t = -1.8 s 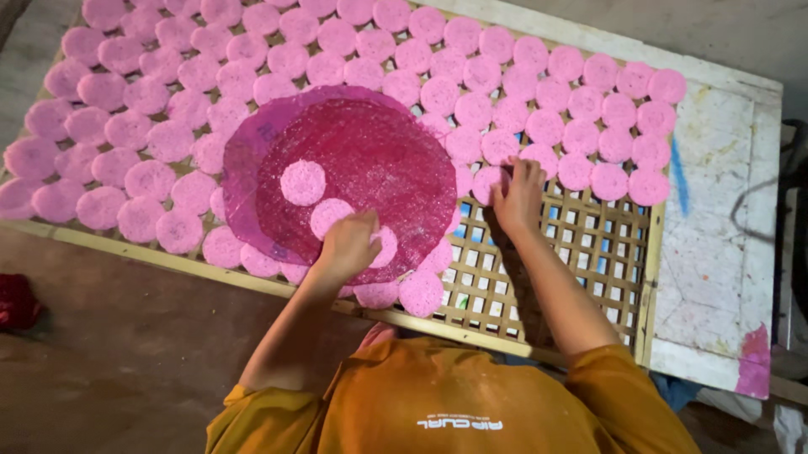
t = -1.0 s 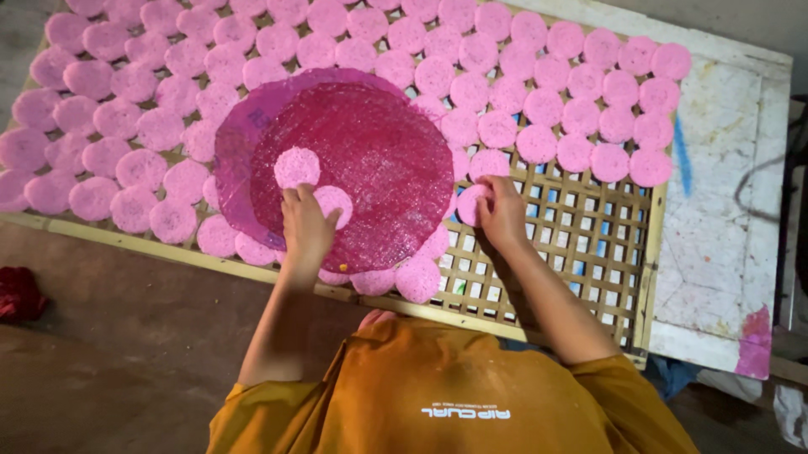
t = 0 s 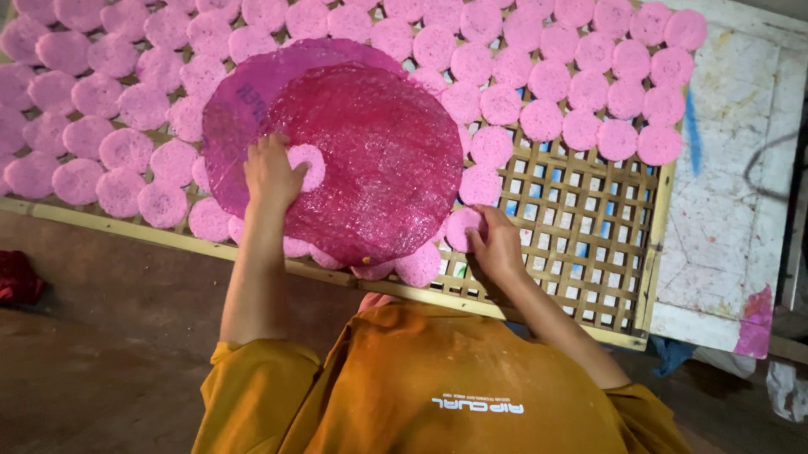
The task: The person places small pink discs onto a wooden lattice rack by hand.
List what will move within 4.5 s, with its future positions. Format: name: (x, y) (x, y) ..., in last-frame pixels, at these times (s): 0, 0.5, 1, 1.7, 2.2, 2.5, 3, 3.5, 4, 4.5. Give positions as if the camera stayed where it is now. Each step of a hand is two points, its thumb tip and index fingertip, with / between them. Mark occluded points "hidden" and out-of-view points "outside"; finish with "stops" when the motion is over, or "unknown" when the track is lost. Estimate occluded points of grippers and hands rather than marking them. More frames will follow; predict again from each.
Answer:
dark pink round mesh sheet: (360, 161) (360, 161) (338, 153) (395, 184) (449, 249) (414, 348) outside outside outside outside
magenta round mesh sheet: (232, 120) (232, 120) (232, 120) (232, 120) (504, 153) (505, 206) (416, 234) (131, 126) outside hidden
pink disc: (304, 166) (412, 248) (439, 262) (515, 291) (515, 291) hidden hidden hidden hidden hidden
left hand: (305, 166)/(283, 139) (407, 257)/(405, 246) (264, 170)/(219, 150) (305, 160)/(281, 140) (373, 207)/(329, 170) (346, 270)/(298, 225) (301, 367)/(234, 331) outside outside outside
right hand: (466, 229)/(473, 206) (438, 237)/(416, 244) (442, 265)/(446, 253) (540, 304)/(551, 291) (523, 189)/(536, 182) (554, 187)/(567, 185) (288, 360)/(290, 354) (246, 96)/(237, 89) (179, 16)/(186, 29) (224, 46)/(254, 47)

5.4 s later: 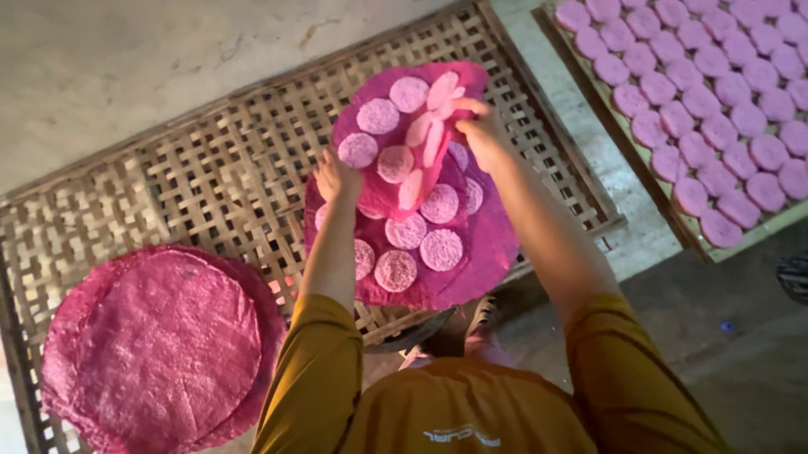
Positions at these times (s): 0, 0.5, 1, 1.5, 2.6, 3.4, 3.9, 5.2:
magenta round mesh sheet: (401, 139) (395, 161) (384, 212) (374, 215) outside outside stops
magenta round mesh sheet: (417, 240) (417, 240) (417, 240) (391, 285) outside hidden hidden hidden
pink disc: (408, 93) (404, 117) (388, 158) (378, 161) outside (608, 69) (637, 73) (625, 94)
pink disc: (377, 116) (368, 126) (352, 176) (346, 178) outside (598, 27) (598, 27) (733, 45)
pink disc: (357, 150) (339, 148) (324, 210) (320, 208) outside (559, 13) (559, 13) (530, 76)
pink disc: (442, 91) (438, 120) (423, 176) (404, 175) outside outside stops
pink disc: (420, 130) (405, 150) (395, 209) (387, 211) outside outside stops
pink disc: hidden hidden (438, 215) (421, 213) outside outside stops
pink disc: (395, 163) (374, 178) (359, 231) (355, 232) outside outside stops
pink disc: (433, 143) (428, 174) (420, 251) (412, 252) outside (744, 13) stops
pink disc: (410, 189) (393, 212) (376, 271) (371, 269) outside outside stops
left hand: (347, 169)/(326, 147) (313, 151)/(307, 144) (319, 242)/(301, 237) (328, 243)/(310, 227) (768, 86)/(789, 36) (623, 61)/(602, 51) (625, 39)/(598, 22) (513, 84)/(486, 75)
right hand: (459, 125)/(451, 105) (470, 163)/(469, 135) (466, 172)/(474, 161) (430, 159)/(434, 148) outside (797, 124)/(791, 119) (682, 45)/(673, 36) (745, 35)/(739, 23)

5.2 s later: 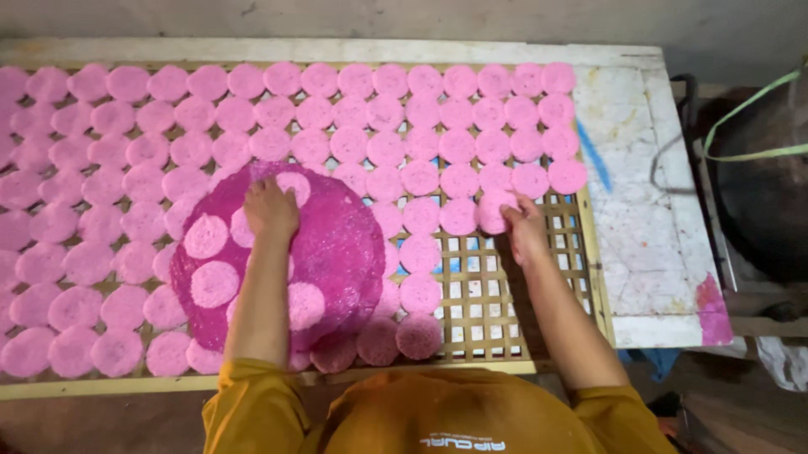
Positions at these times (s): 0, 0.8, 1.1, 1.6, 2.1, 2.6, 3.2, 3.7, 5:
pink disc: (496, 211) (469, 205) stops
pink disc: (292, 189) (383, 242) (424, 266) (412, 253) (375, 246) stops
pink disc: (303, 305) (303, 305) (303, 305) (236, 327) (354, 303) (383, 293) (399, 284) stops
pink disc: (213, 272) (213, 272) (213, 272) (213, 272) (213, 272) (120, 314) (386, 327) (397, 321) (422, 331)
pink disc: (201, 319) (201, 319) (201, 319) (201, 319) (201, 319) (201, 319) (128, 340) (190, 328) (443, 239)
pink disc: (244, 227) (244, 227) (244, 227) (244, 227) (244, 227) (244, 227) (244, 227) (244, 227) (230, 241)
left hand: (290, 187)/(265, 170) (408, 242)/(397, 227) (337, 277)/(317, 251) (262, 321)/(263, 307) (254, 305)/(238, 284) (211, 299)/(208, 287) (221, 331)/(196, 316) (211, 328)/(196, 325) (252, 248)/(241, 236)
right hand: (500, 207)/(502, 194) (469, 229)/(471, 218) (430, 258)/(426, 242) (424, 253)/(427, 221) (388, 306)/(385, 300) (402, 299)/(414, 272) (401, 327)/(400, 311) (404, 320)/(402, 287) (415, 247)/(424, 231)

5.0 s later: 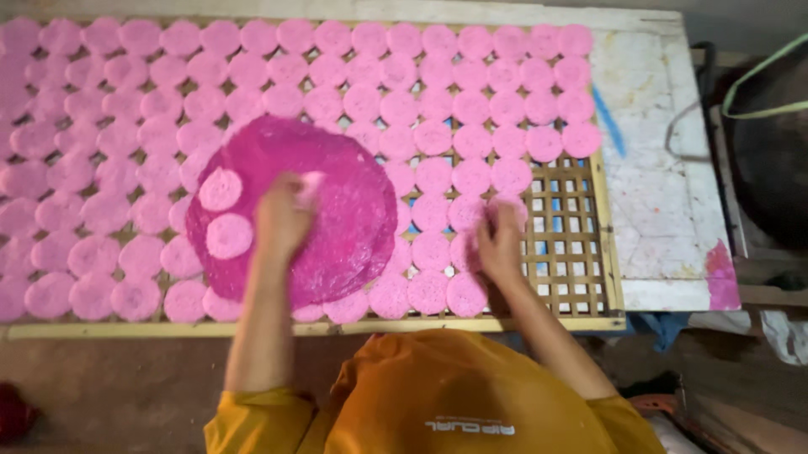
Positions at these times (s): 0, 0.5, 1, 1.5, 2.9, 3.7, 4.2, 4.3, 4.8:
magenta round mesh sheet: (292, 212) (292, 212) (292, 212) (292, 212) (265, 210) (299, 232) (222, 162) (176, 149) (191, 193)
pink disc: (508, 212) (527, 218) stops
pink disc: (307, 189) (465, 256) (471, 248) (523, 258) stops
pink disc: (229, 236) (194, 256) (203, 258) (416, 299) hidden (515, 298) stops
pink disc: (220, 189) (220, 189) (220, 189) (220, 189) (320, 160) (541, 191) (543, 177) stops
left hand: (314, 198)/(302, 185) (216, 257)/(172, 243) (202, 262)/(170, 245) (408, 333)/(401, 287) (323, 178)/(310, 164) (389, 256)/(369, 226) (128, 166)/(144, 169) (68, 137)/(1, 159) (359, 151)/(341, 129)
right hand: (477, 217)/(486, 202) (469, 247)/(471, 232) (479, 244)/(486, 222) (434, 281)/(423, 277) (445, 238)/(435, 225) (543, 192)/(550, 173) (592, 199)/(601, 186) (588, 200)/(594, 188) (545, 211)/(547, 199)

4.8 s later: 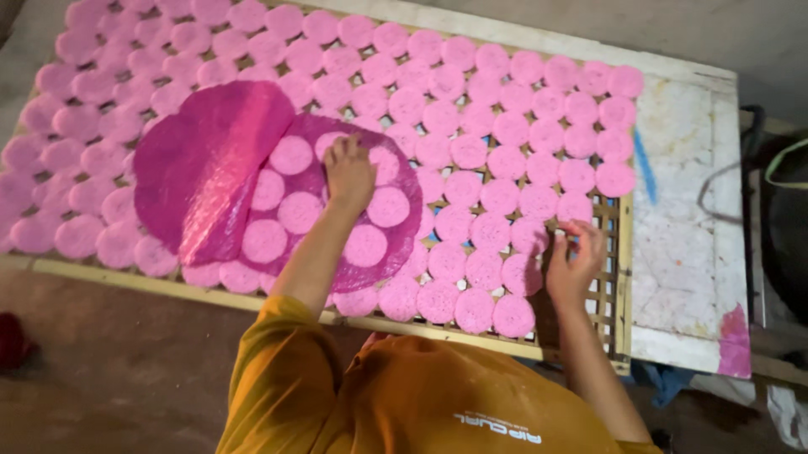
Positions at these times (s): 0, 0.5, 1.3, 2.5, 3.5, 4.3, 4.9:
pink disc: (381, 165) (367, 165) (603, 218) (628, 203) stops
pink disc: (386, 206) (386, 206) (411, 216) (555, 245) (581, 243) stops
pink disc: (332, 146) (332, 146) (332, 146) (316, 171) (587, 237) (622, 245) (622, 245)
pink disc: (365, 245) (365, 245) (365, 245) (365, 245) (356, 262) (534, 263) (574, 281)
pink disc: (381, 215) (381, 215) (381, 215) (381, 215) (381, 215) (336, 206) (325, 209)
left hand: (377, 165)/(362, 141) (365, 161)/(354, 154) (389, 213)/(375, 192) (313, 173)/(289, 161) (350, 264)/(342, 240) (348, 208)/(322, 182) (316, 207)/(303, 196)
right hand: (562, 238)/(565, 227) (477, 233)/(472, 226) (606, 218)/(605, 211) (562, 233)/(565, 224) (600, 239)/(597, 229) (542, 262)/(543, 245) (496, 270)/(495, 253)

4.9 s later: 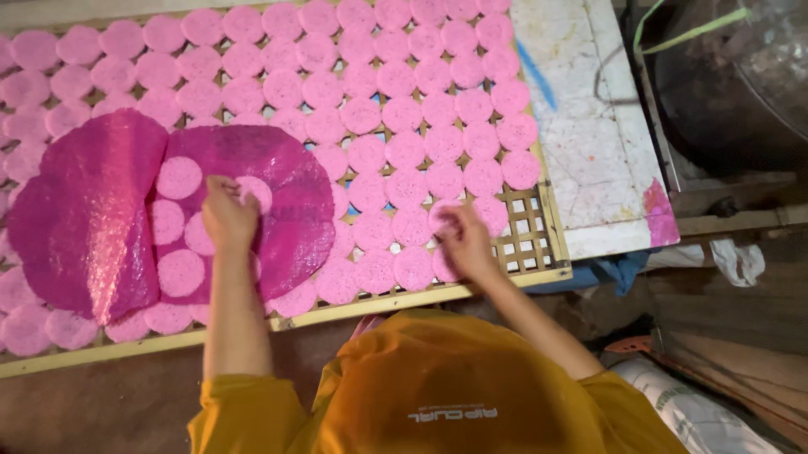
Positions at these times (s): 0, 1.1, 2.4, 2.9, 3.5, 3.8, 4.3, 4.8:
magenta round mesh sheet: (86, 214) (86, 214) (86, 214) (86, 214) (86, 214) (86, 214) (86, 214) (202, 182)
magenta round mesh sheet: (242, 214) (242, 214) (242, 214) (242, 214) (242, 214) (242, 214) (242, 214) (388, 164)
pink disc: (252, 194) (504, 191) (563, 223) (563, 223) (563, 223) (563, 223) hidden hidden
pink disc: hidden (225, 290) (489, 263) (506, 270) (524, 277) (524, 277) hidden hidden
pink disc: (178, 178) (178, 178) (235, 154) (531, 264) (615, 263) (586, 294) hidden hidden
left hand: (247, 194)/(231, 184) (224, 296)/(208, 287) (229, 160)/(201, 150) (502, 283)/(497, 234) (512, 294)/(510, 270) (446, 321)/(443, 297) (259, 310)/(239, 294) (252, 239)/(195, 223)
right hand: (444, 230)/(441, 213) (509, 192)/(520, 169) (512, 250)/(516, 234) (511, 249)/(499, 239) (586, 261)/(601, 239) (572, 265)/(582, 248) (385, 253)/(382, 232) (310, 256)/(313, 226)

